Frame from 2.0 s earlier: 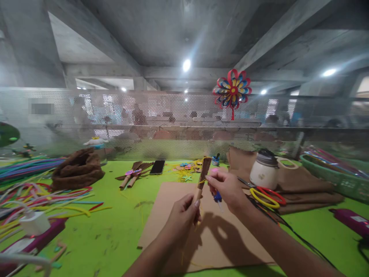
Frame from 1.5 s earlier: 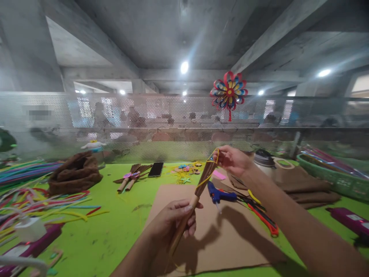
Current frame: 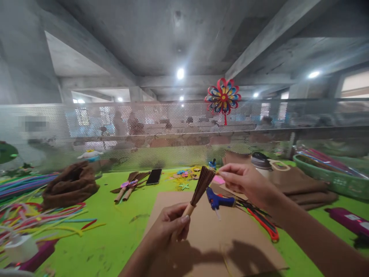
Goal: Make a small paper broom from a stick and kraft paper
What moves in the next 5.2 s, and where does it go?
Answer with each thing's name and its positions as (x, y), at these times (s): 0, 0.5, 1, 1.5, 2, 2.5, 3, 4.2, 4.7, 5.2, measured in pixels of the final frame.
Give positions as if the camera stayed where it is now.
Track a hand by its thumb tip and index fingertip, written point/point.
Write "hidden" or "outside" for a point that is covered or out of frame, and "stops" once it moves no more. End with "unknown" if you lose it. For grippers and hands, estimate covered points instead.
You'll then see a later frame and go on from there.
small paper broom with brown bristles: (190, 208) (190, 208) (189, 206) (189, 203) (188, 201) (186, 200) (184, 201) (185, 202) (176, 202) (171, 195)
thin yellow string: (218, 174) (218, 171) (245, 193) (240, 192) (240, 197) (203, 166) (197, 165) (196, 164) (177, 179) (171, 205)
left hand: (189, 218)/(196, 208) (190, 217)/(196, 208) (190, 215)/(194, 204) (190, 212)/(193, 200) (191, 211)/(194, 202) (187, 208)/(191, 201) (184, 207)/(190, 201) (186, 209)/(191, 202) (180, 200)/(182, 196) (173, 196)/(174, 193)
right hand: (219, 176)/(218, 178) (217, 169)/(219, 175) (218, 173)/(220, 175) (216, 165)/(210, 162) (212, 170)/(210, 171) (206, 168)/(206, 171) (198, 163)/(200, 166) (194, 161)/(198, 162) (180, 179)/(174, 176) (193, 276)/outside

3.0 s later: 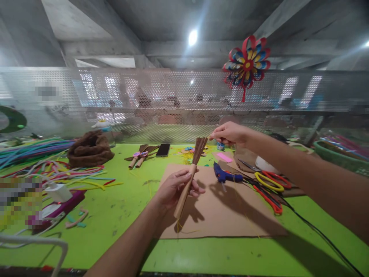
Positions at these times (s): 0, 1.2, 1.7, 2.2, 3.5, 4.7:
small paper broom with brown bristles: (192, 171) (193, 172) (184, 171) (179, 165) (192, 166) (180, 162)
thin yellow string: (208, 138) (206, 137) (187, 149) (180, 172) (220, 139) (183, 155)
left hand: (192, 176)/(198, 171) (194, 177)/(198, 172) (188, 169)/(190, 167) (182, 165)/(183, 163) (190, 175)/(193, 166) (184, 165)/(183, 162)
right hand: (209, 137)/(210, 140) (205, 134)/(209, 136) (191, 148)/(185, 146) (200, 229)/(193, 240) (225, 138)/(221, 140) (185, 216)/(183, 213)

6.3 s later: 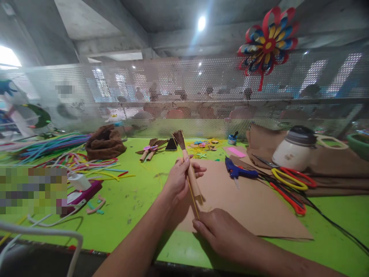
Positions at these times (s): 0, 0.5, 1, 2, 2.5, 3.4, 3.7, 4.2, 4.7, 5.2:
small paper broom with brown bristles: (187, 162) (192, 159) (192, 160) (195, 163) (201, 163) (204, 157) (192, 150) (185, 154) stops
thin yellow string: (193, 192) (197, 176) (197, 175) (203, 180) (207, 176) (206, 192) (203, 192) (191, 198) (193, 202) (195, 203)
left hand: (190, 160)/(193, 157) (194, 159)/(198, 153) (193, 158)/(197, 153) (197, 160)/(203, 156) (203, 163)/(205, 158) (213, 166)/(212, 168) (201, 159)/(199, 160) (192, 162)/(192, 164) stops
right hand: (197, 224)/(203, 238) (223, 220)/(213, 215) (200, 208)/(203, 215) (210, 200)/(211, 211) (207, 199)/(213, 209) (206, 189)/(208, 199) (206, 192)/(206, 197) (259, 166)/(261, 167) (261, 161)/(266, 168) (260, 164)/(264, 169)

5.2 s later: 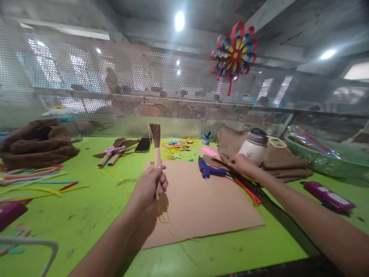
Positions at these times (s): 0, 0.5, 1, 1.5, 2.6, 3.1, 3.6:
small paper broom with brown bristles: (157, 158) (158, 158) (158, 158) (159, 158) hidden (143, 167) (99, 169)
large kraft paper sheet: (196, 197) (196, 197) (196, 197) (196, 197) (185, 191) (188, 208) (189, 184)
right hand: (229, 164)/(232, 168) (226, 164)/(226, 162) (234, 152)/(238, 154) (227, 160)/(228, 161) (216, 201)/(214, 204) (216, 228)/(215, 226) (221, 179)/(217, 181)

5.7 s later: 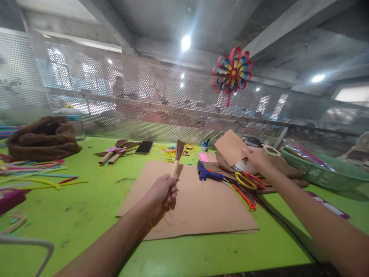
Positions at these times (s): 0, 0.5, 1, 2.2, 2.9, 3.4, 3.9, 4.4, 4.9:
small paper broom with brown bristles: (175, 167) (177, 162) (176, 162) (176, 164) (175, 163) (176, 166) (176, 171) (176, 169) (155, 164)
thin yellow string: (167, 217) (166, 219) (161, 216) (155, 215) (154, 215) (155, 212) (158, 211) (159, 221) (124, 236)
small kraft paper sheet: (232, 147) (196, 188) (192, 188) (191, 186) (191, 186) (191, 189) (193, 188) (191, 196) (203, 225)
left hand: (179, 178)/(176, 180) (182, 187)/(184, 177) (178, 187)/(179, 182) (180, 188)/(180, 183) (178, 186)/(179, 181) (178, 189)/(179, 184) (177, 192)/(179, 188) (179, 191)/(181, 186) (152, 189)/(151, 182)
right hand: (243, 149)/(242, 153) (210, 204)/(199, 199) (231, 169)/(230, 170) (237, 167)/(240, 169) (224, 164)/(223, 165) (211, 159)/(212, 157) (200, 154)/(201, 152) (201, 220)/(193, 199) (222, 230)/(208, 235)

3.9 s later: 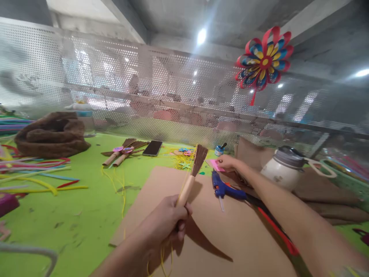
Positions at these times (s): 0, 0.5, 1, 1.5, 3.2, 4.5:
small paper broom with brown bristles: (188, 186) (188, 182) (162, 176) (102, 142) hidden (174, 182)
thin yellow string: (163, 258) outside outside (118, 220) hidden (121, 219)
small kraft paper sheet: (210, 214) (209, 228) outside outside (221, 261) (221, 269)
left hand: (189, 217)/(192, 211) (193, 219)/(194, 211) (157, 217)/(156, 206) (81, 178)/(80, 172) unknown
right hand: (215, 160)/(215, 157) (223, 270)/(211, 232) outside outside outside outside

